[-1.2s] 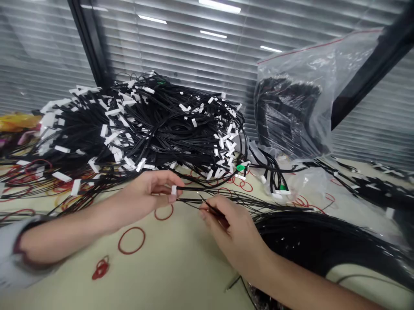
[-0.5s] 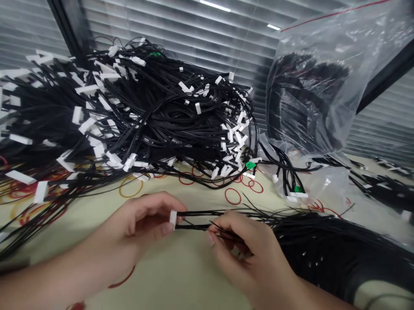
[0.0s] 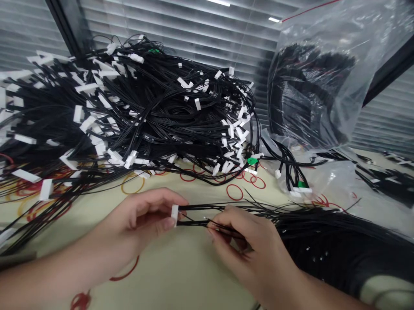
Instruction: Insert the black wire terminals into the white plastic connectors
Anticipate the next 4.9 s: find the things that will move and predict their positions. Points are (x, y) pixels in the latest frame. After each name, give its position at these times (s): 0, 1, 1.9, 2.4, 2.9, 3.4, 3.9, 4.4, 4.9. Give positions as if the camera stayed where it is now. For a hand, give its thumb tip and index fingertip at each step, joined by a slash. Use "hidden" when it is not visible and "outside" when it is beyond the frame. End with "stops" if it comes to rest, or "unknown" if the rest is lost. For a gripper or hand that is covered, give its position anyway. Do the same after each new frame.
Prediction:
white plastic connector with black wires: (175, 215) (175, 218) (185, 230) (177, 220) (180, 227) (180, 238) (180, 251) (179, 239) (178, 228)
black wire with metal terminal: (224, 228) (223, 223) (233, 226) (215, 222) (214, 240) (219, 248) (219, 261) hidden hidden
left hand: (182, 224)/(186, 211) (180, 219)/(186, 209) (187, 232)/(194, 217) (182, 223)/(187, 208) (184, 228)/(188, 213) (187, 238)/(193, 225) (186, 252)/(191, 231) unknown
right hand: (215, 226)/(212, 238) (214, 220)/(214, 239) (215, 219)/(206, 227) (212, 222)/(204, 230) (210, 233)/(207, 250) (219, 255)/(198, 244) (211, 256)/(197, 247) (214, 225)/(212, 235) (241, 248)/(233, 202)

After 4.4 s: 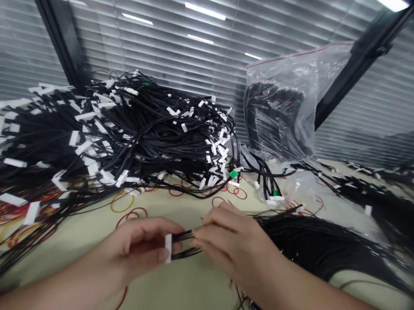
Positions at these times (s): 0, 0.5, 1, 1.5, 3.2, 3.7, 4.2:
white plastic connector with black wires: (167, 252) (166, 242) (165, 240) (165, 239) (161, 240) (159, 243) (160, 244)
black wire with metal terminal: hidden hidden (236, 216) (272, 179) (204, 247) (190, 253) (190, 243)
right hand: (196, 234)/(196, 246) (222, 255)/(216, 214) (218, 224)/(221, 231) (269, 143)/(260, 150) (203, 240)/(195, 262) (201, 247)/(199, 269) (203, 240)/(196, 259)

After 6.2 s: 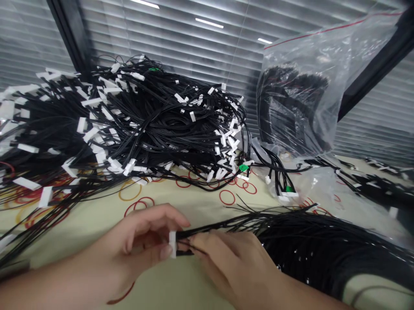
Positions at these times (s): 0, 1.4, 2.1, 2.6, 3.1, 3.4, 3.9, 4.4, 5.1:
white plastic connector with black wires: (173, 244) (174, 237) (174, 240) (174, 258) (172, 219) (171, 220) (170, 219) (171, 226) (172, 236)
black wire with metal terminal: (197, 250) (193, 237) (193, 238) (186, 256) hidden hidden hidden hidden hidden
black wire with metal terminal: hidden hidden hidden hidden hidden hidden (262, 220) (206, 241) (194, 238)
left hand: (177, 239)/(179, 228) (176, 237)/(177, 215) (177, 240)/(180, 214) (174, 261)/(184, 230) (174, 217)/(176, 202) (173, 217)/(176, 202) (173, 216)/(175, 202) (173, 223)/(177, 207) (180, 238)/(180, 225)
right hand: (204, 242)/(192, 249) (207, 248)/(197, 250) (205, 244)/(195, 248) (202, 266)/(192, 273) (228, 222)/(222, 225) (231, 222)/(232, 225) (237, 207)/(228, 220) (212, 233)/(204, 250) (209, 236)/(202, 254)

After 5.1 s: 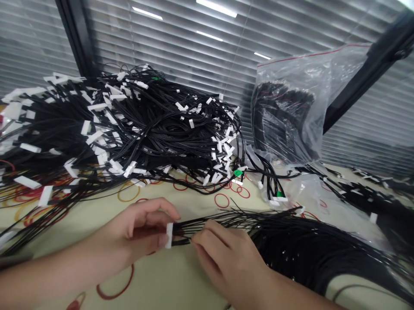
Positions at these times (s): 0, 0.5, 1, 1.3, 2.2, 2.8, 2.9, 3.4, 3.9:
white plastic connector with black wires: (169, 235) (172, 241) (170, 228) (171, 231) (171, 231) (170, 229) stops
black wire with metal terminal: hidden hidden (243, 285) (238, 262) (216, 235) (185, 256) (184, 241) (217, 235) (214, 234)
left hand: (176, 237)/(177, 225) (174, 234)/(181, 230) (169, 231)/(178, 212) (173, 229)/(179, 211) (169, 235)/(177, 212) (176, 232)/(180, 214) (176, 230)/(178, 211) (177, 226)/(177, 207) (178, 230)/(179, 211)
right hand: (203, 236)/(196, 253) (198, 237)/(195, 250) (248, 276)/(252, 294) (239, 249)/(235, 261) (207, 233)/(190, 241) (190, 254)/(189, 268) (199, 247)/(185, 253) (209, 228)/(201, 238) (205, 227)/(200, 238)

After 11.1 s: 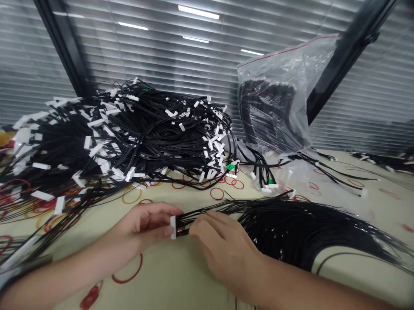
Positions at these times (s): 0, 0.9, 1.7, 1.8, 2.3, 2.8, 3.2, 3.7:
white plastic connector with black wires: (173, 226) (176, 235) (168, 211) (169, 212) (171, 215) stops
black wire with metal terminal: hidden hidden (220, 230) (221, 229) (208, 256) (204, 231) stops
left hand: (178, 230)/(181, 214) (182, 239)/(184, 226) (171, 211)/(174, 200) (172, 209)/(174, 199) (178, 218)/(179, 208) (178, 220)/(178, 208) (176, 219)/(180, 211) (179, 220)/(181, 210)
right hand: (203, 227)/(192, 245) (194, 238)/(186, 254) (231, 225)/(231, 236) (231, 222)/(231, 232) (219, 268)/(214, 271) (201, 236)/(201, 246) (203, 234)/(203, 240) (205, 231)/(204, 240)

